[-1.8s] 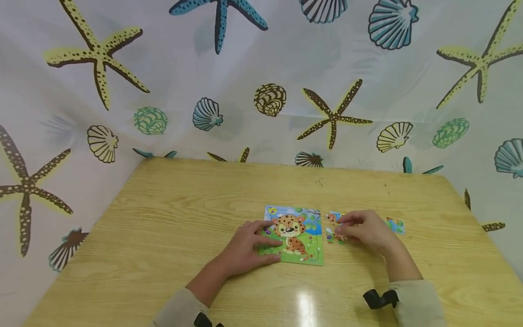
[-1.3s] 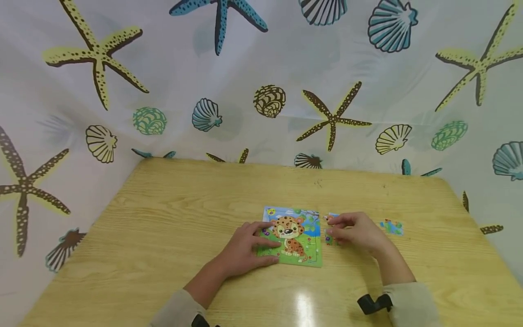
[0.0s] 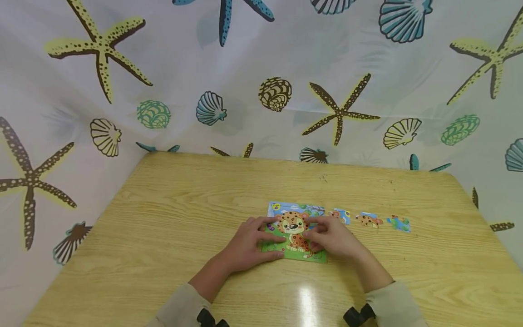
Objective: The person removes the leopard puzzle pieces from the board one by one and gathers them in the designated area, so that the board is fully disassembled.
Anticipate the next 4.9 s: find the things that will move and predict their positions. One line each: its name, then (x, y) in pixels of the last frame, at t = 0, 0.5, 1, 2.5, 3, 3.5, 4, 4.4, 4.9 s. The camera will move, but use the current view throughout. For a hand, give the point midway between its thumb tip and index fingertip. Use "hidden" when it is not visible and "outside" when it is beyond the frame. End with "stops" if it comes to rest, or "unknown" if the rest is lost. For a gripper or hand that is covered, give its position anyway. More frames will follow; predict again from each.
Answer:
puzzle piece with leopard face: (294, 228) (294, 228) (294, 228) (293, 226) (300, 225) (315, 223) (335, 226) (349, 227) (367, 229)
right hand: (286, 221) (283, 220) (282, 222) (282, 218) (286, 212) (300, 213) (319, 210) (330, 215) (344, 220)

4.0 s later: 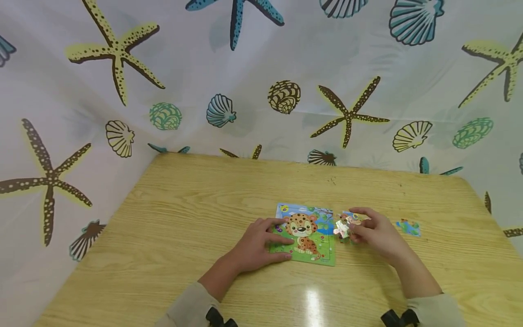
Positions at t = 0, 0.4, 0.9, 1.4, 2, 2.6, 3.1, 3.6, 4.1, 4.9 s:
puzzle piece with leopard face: (343, 228) (358, 229) (376, 232) (380, 238) (380, 239) stops
right hand: (327, 212) (338, 217) (353, 222) (356, 228) (357, 231) (349, 227) (337, 227) (316, 227) (306, 227) (306, 226)

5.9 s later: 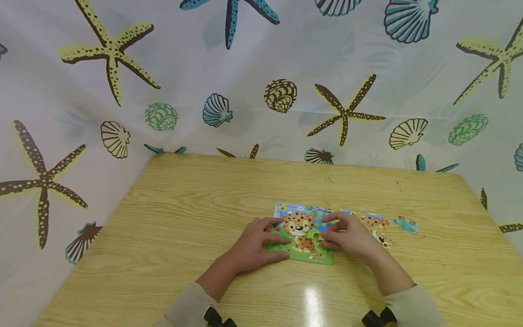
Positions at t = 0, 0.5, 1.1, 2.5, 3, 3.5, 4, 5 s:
puzzle piece with blue water and grass: (320, 231) (334, 234) (354, 234) (409, 235) (413, 242) (411, 241) (408, 240) hidden
right hand: (302, 222) (319, 224) (338, 223) (384, 225) (387, 231) (386, 234) (381, 227) (349, 226)

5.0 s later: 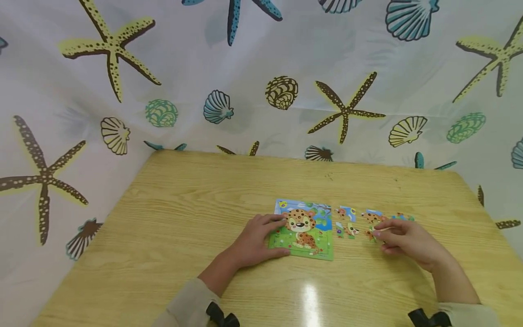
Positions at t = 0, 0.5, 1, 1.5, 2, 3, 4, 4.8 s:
green grass corner puzzle piece: (284, 241) (284, 241) (284, 241) (284, 241) (284, 241) (285, 239) (294, 237) (309, 239)
right hand: (349, 223) (330, 221) (308, 220) (288, 222) (273, 223) (272, 222) (282, 221) (296, 228)

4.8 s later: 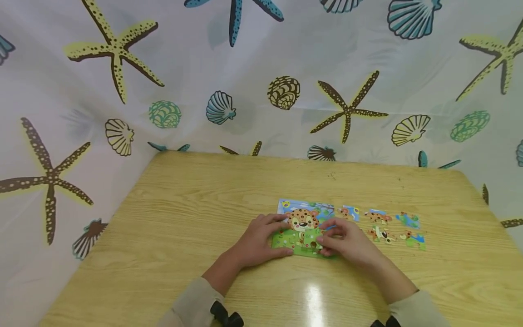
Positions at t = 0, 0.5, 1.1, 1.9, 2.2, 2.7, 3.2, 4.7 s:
green grass corner puzzle piece: (312, 239) (333, 243) (350, 252) (350, 252) (350, 252) (345, 251) stops
right hand: (299, 228) (317, 231) (329, 237) (329, 239) (329, 237) (322, 236) (308, 233) (291, 232)

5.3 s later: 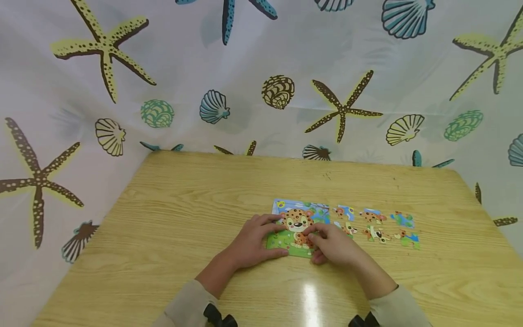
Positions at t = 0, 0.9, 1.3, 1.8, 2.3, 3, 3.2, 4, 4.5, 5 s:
puzzle piece with leopard paws: (301, 242) (299, 242) (299, 242) (302, 245) (309, 246) (345, 249) (353, 251) (378, 254) stops
right hand: (288, 227) (284, 230) (285, 231) (288, 232) (294, 232) (325, 236) (333, 239) (355, 240) (356, 244) (356, 239)

